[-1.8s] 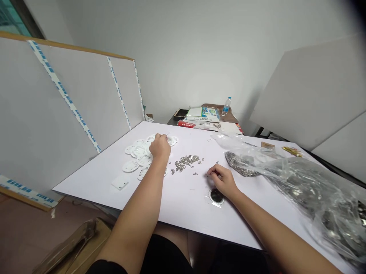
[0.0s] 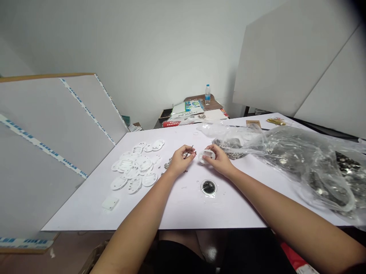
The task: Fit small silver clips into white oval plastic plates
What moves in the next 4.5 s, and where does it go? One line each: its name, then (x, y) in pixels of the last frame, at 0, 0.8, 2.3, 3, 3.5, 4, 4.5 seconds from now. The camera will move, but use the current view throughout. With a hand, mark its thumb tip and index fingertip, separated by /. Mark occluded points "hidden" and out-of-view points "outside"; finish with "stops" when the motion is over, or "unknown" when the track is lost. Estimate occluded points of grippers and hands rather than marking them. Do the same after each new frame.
white oval plastic plate: (208, 156) (200, 156) (199, 156) (198, 157) (199, 155) (199, 157) (204, 159)
right hand: (204, 157)/(206, 152) (204, 158)/(200, 150) (200, 159)/(197, 149) (200, 160)/(196, 149) (202, 159)/(198, 147) (201, 161)/(197, 147) (198, 170)/(199, 147)

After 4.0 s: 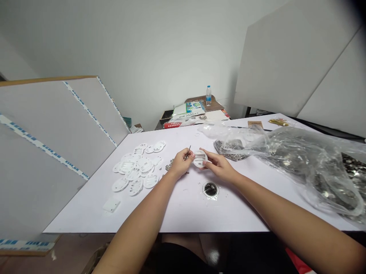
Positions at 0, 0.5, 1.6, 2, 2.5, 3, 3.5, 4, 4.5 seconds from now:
white oval plastic plate: (200, 158) (205, 160) (206, 167) stops
thin metal tool: (188, 151) (191, 153) (198, 166) stops
left hand: (195, 154)/(193, 157) (201, 156)/(198, 159) (195, 166)/(199, 167) (196, 167)/(200, 167) (197, 167)/(200, 170) (193, 167)/(198, 170) (196, 166)/(199, 169) stops
right hand: (203, 162)/(199, 148) (200, 172)/(201, 148) (205, 174)/(200, 162) (205, 174)/(200, 162) (205, 174)/(201, 164) stops

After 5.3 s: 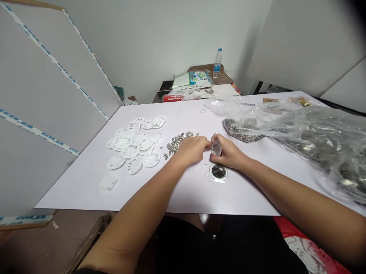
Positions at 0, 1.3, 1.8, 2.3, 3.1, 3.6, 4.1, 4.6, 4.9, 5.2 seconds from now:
thin metal tool: (210, 144) (208, 146) hidden hidden (210, 146) (211, 145) (211, 144) (205, 136) stops
left hand: (205, 149)/(207, 152) (203, 149)/(204, 153) (202, 148)/(204, 150) (202, 149)/(205, 152) (201, 148)/(206, 152) (204, 147)/(205, 149) (202, 149)/(207, 151) (202, 138)/(206, 138) stops
right hand: (213, 155)/(213, 144) (213, 155)/(211, 145) (213, 155)/(213, 145) (214, 156)/(215, 144) (214, 155)/(214, 145) (214, 154)/(215, 145) (214, 154)/(216, 144) (213, 149)/(216, 138) (214, 149)/(213, 133) (213, 149)/(210, 134)

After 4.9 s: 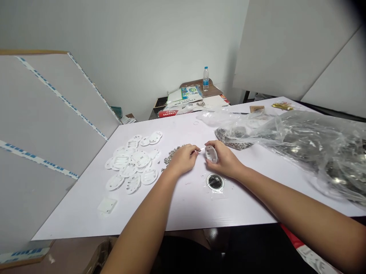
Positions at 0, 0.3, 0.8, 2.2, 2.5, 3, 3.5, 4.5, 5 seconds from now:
thin metal tool: (200, 150) (198, 149) (184, 151) (201, 152) (201, 153) (203, 151) (201, 152) (203, 148) (202, 153)
left hand: (198, 152)/(201, 151) (196, 151)/(200, 150) (184, 154)/(186, 155) (206, 153)/(206, 153) (205, 155)/(205, 155) (207, 153)/(206, 154) (207, 155)/(205, 157) (209, 151)/(206, 153) (206, 155)/(205, 156)
right hand: (209, 160)/(206, 146) (208, 161)/(202, 147) (209, 152)/(210, 140) (205, 164)/(208, 149) (205, 163)/(207, 149) (206, 160)/(207, 147) (205, 162)/(207, 148) (207, 157)/(210, 145) (206, 161)/(208, 148)

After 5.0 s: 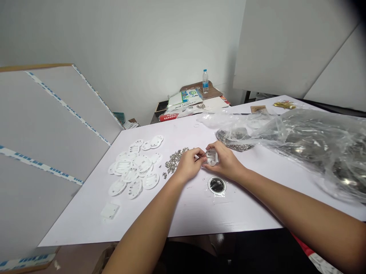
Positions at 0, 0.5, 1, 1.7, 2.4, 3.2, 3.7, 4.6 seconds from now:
thin metal tool: (202, 156) (196, 153) (193, 153) (191, 154) (192, 153) (192, 153) (202, 161) (204, 165)
left hand: (207, 158)/(206, 159) (208, 163)/(203, 162) (206, 162)/(202, 161) (207, 164)/(204, 166) (208, 164)/(205, 165) (210, 162)/(202, 163) (200, 160)/(201, 162) (202, 164)/(203, 166)
right hand: (206, 164)/(208, 151) (205, 170)/(207, 154) (205, 171)/(211, 152) (206, 175)/(211, 154) (205, 173)/(212, 154) (207, 169)/(211, 153) (209, 167)/(209, 155) (209, 169)/(209, 158)

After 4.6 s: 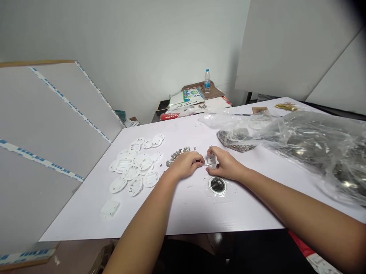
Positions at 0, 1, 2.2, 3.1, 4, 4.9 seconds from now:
thin metal tool: (205, 164) (205, 165) (206, 165) (201, 156) (197, 154) (197, 156)
left hand: (203, 163)/(204, 166) (201, 164)/(201, 168) (202, 167)/(202, 168) (209, 158)/(206, 156) stops
right hand: (210, 168)/(210, 158) (209, 169)/(209, 159) (209, 169)/(208, 160) (212, 146)/(209, 153) (209, 155)/(210, 151) (210, 157)/(210, 149)

